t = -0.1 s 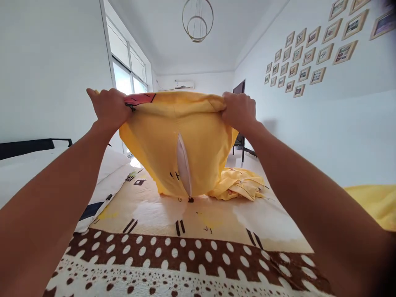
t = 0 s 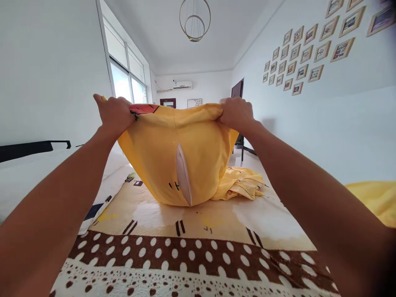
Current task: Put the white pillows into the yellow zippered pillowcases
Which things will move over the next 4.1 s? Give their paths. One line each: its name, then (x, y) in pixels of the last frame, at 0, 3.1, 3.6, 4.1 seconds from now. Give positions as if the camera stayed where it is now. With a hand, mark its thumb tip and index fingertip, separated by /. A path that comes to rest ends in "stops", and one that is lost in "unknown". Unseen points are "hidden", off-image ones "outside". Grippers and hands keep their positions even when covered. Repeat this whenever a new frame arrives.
pillow in yellow zippered pillowcase: (179, 153) (193, 219) (191, 218) (189, 223)
right hand: (221, 117)/(222, 111) (256, 220)/(250, 209) (224, 205)/(230, 213) (224, 193)/(228, 196)

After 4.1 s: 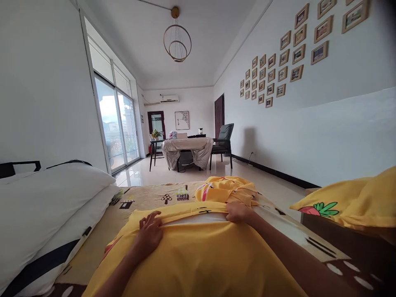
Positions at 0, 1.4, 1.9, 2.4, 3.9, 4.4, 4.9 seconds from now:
pillow in yellow zippered pillowcase: (189, 252) (187, 254) (190, 236) (184, 227) (188, 226) (188, 232) (188, 233)
left hand: (159, 228)/(161, 229) (154, 222)/(150, 232) (179, 221)/(177, 225) (233, 234)/(236, 227) unknown
right hand: (222, 208)/(227, 212) (217, 223)/(232, 237) (227, 202)/(231, 213) (233, 214)/(235, 222) (241, 214)/(235, 213) (234, 212)/(226, 206) (244, 213)/(237, 209)

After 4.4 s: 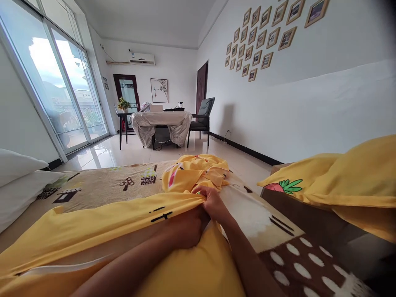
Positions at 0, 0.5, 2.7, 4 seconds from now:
pillow in yellow zippered pillowcase: (130, 243) (129, 246) (129, 252) (130, 239)
left hand: (202, 227)/(209, 218) (207, 215)/(212, 197) unknown
right hand: (199, 204)/(190, 196) (211, 203)/(204, 198) (207, 201)/(200, 192) (211, 203)/(204, 200)

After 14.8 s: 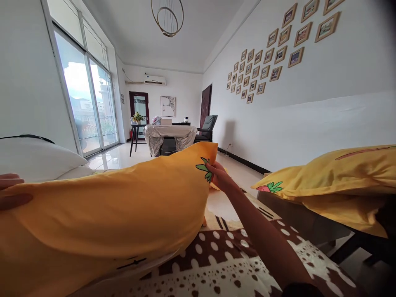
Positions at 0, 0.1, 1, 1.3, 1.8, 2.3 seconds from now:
pillow in yellow zippered pillowcase: (111, 221) (111, 217) (117, 230) (120, 226) (120, 218) (133, 212)
right hand: (203, 163)/(200, 165) (205, 165)/(203, 168) (214, 174)/(211, 182) (206, 184)/(204, 188) (196, 189)/(197, 194) (195, 197)/(198, 207)

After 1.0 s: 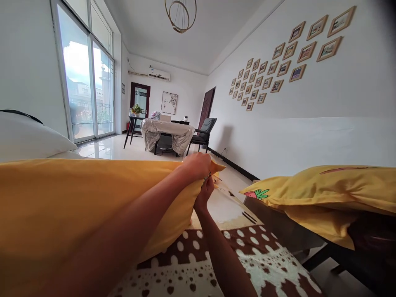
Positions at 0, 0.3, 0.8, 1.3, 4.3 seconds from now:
pillow in yellow zippered pillowcase: (99, 219) (103, 215) (104, 207) (118, 202) (105, 205)
right hand: (206, 174)/(202, 181) (197, 183)/(194, 187) (186, 187)/(186, 192) (184, 195)/(185, 205) (183, 196)/(181, 199)

